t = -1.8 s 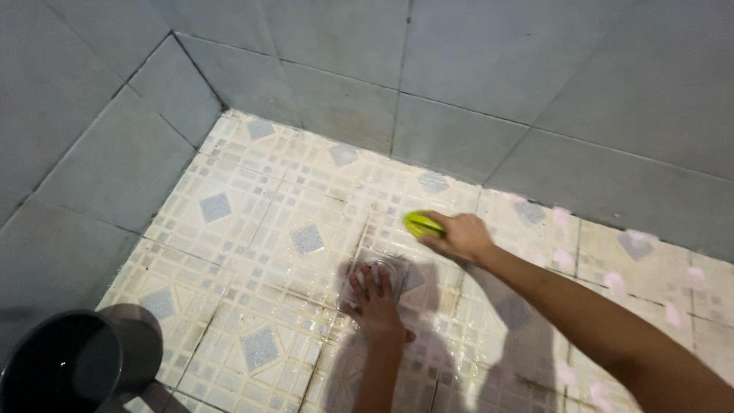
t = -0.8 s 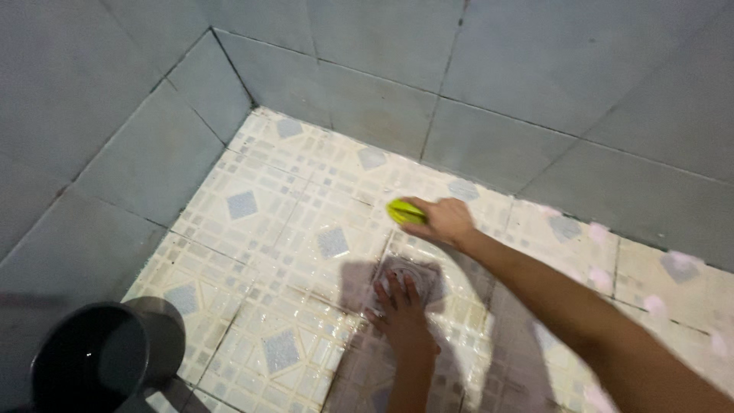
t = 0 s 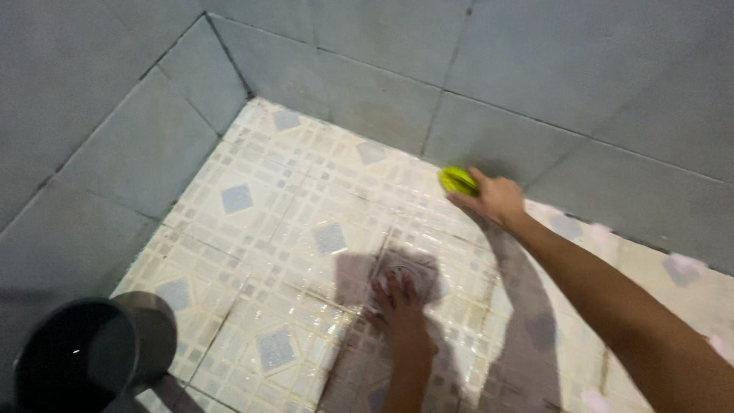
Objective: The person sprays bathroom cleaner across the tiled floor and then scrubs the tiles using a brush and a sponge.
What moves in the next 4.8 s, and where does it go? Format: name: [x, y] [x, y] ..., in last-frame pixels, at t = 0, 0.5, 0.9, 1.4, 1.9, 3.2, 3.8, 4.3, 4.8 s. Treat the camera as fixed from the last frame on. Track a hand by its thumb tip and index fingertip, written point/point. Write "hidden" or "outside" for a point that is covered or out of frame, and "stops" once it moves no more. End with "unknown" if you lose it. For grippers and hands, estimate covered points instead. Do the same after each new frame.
yellow-green scrub brush: [461, 184] [490, 190] [474, 185] [408, 220] [414, 182] [433, 351] [370, 316] [460, 347] [496, 271]
left hand: [431, 343]/[404, 273] [437, 341]/[404, 268] [433, 341]/[406, 271] [436, 348]/[406, 276] [442, 352]/[390, 279] [407, 376]/[330, 328] [403, 380]/[330, 329] [419, 376]/[355, 317] [427, 366]/[389, 307]
right hand: [451, 200]/[470, 173] [482, 208]/[503, 177] [464, 200]/[484, 175] [400, 240]/[410, 210] [399, 198]/[423, 173] [431, 375]/[426, 331] [364, 333]/[373, 302] [453, 371]/[452, 326] [485, 286]/[505, 253]

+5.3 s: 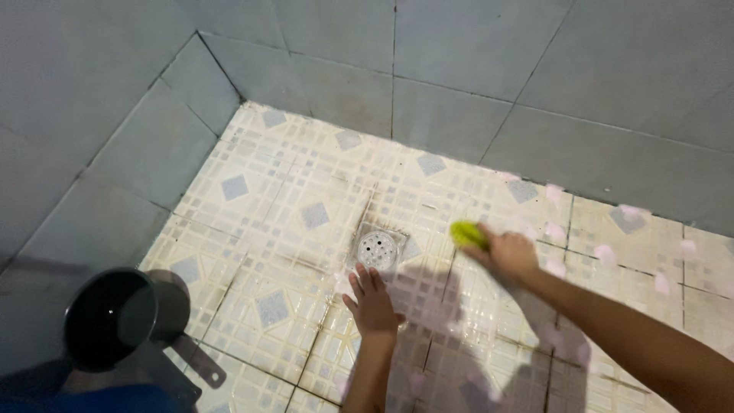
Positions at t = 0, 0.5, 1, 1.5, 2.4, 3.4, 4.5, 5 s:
yellow-green scrub brush: [470, 236] [428, 288] [401, 256] [383, 182] [389, 243] [461, 179] [527, 188] [447, 179]
left hand: [403, 316]/[368, 267] [400, 321]/[347, 275] [397, 324]/[340, 281] [401, 315]/[336, 283] [402, 255]/[383, 256] [463, 198]/[467, 173] [542, 199]/[523, 179] [467, 185]/[438, 171]
right hand: [463, 253]/[477, 225] [430, 305]/[428, 269] [392, 274]/[398, 251] [373, 196]/[386, 174] [410, 258]/[404, 247] [561, 272]/[555, 239] [588, 252]/[593, 226] [604, 270]/[607, 248]

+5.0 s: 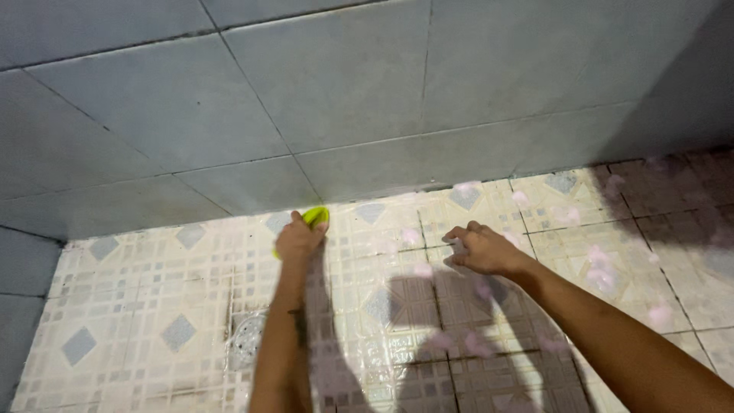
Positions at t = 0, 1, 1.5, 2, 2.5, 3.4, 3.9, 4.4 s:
yellow-green scrub brush: [307, 225] [400, 205] [342, 237] [323, 254] [416, 241] [331, 261] [395, 246] [337, 228]
left hand: [326, 224]/[298, 220] [419, 213]/[400, 196] [358, 241]/[336, 240] [338, 267]/[317, 250] [427, 259]/[414, 239] [346, 277]/[335, 247] [436, 260]/[430, 238] [358, 233]/[334, 219]
right hand: [448, 261]/[449, 237] [440, 265]/[437, 244] [426, 261]/[426, 227] [424, 253]/[418, 220] [442, 238]/[441, 208] [436, 252]/[439, 219] [433, 243]/[434, 214] [419, 251]/[417, 220]

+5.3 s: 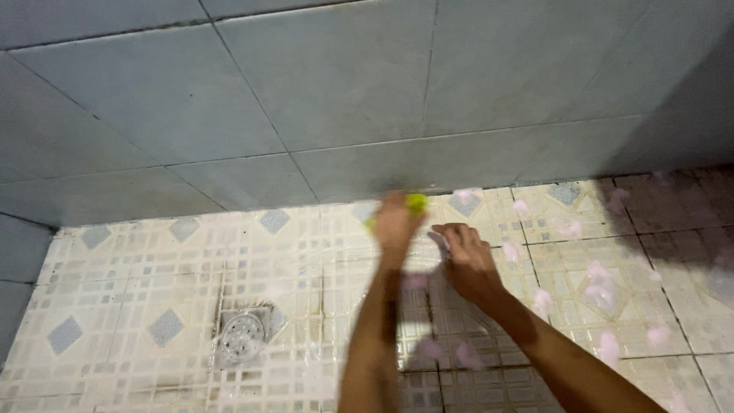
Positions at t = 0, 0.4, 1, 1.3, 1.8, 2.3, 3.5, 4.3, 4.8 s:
yellow-green scrub brush: [405, 209] [321, 218] [339, 354] [326, 280] [343, 321] [334, 313] [419, 385] [399, 377] [438, 294]
left hand: [427, 214]/[402, 200] [342, 222]/[312, 208] [359, 358]/[330, 347] [343, 280]/[317, 278] [361, 325]/[332, 320] [351, 323]/[321, 307] [432, 409]/[422, 371] [407, 408]/[403, 366] [446, 294]/[434, 283]
right hand: [451, 249]/[438, 227] [479, 252]/[459, 224] [409, 290]/[389, 260] [397, 304]/[378, 282] [393, 330]/[374, 298] [429, 306]/[410, 280] [410, 323]/[380, 290] [415, 310]/[395, 274] [461, 294]/[449, 255]

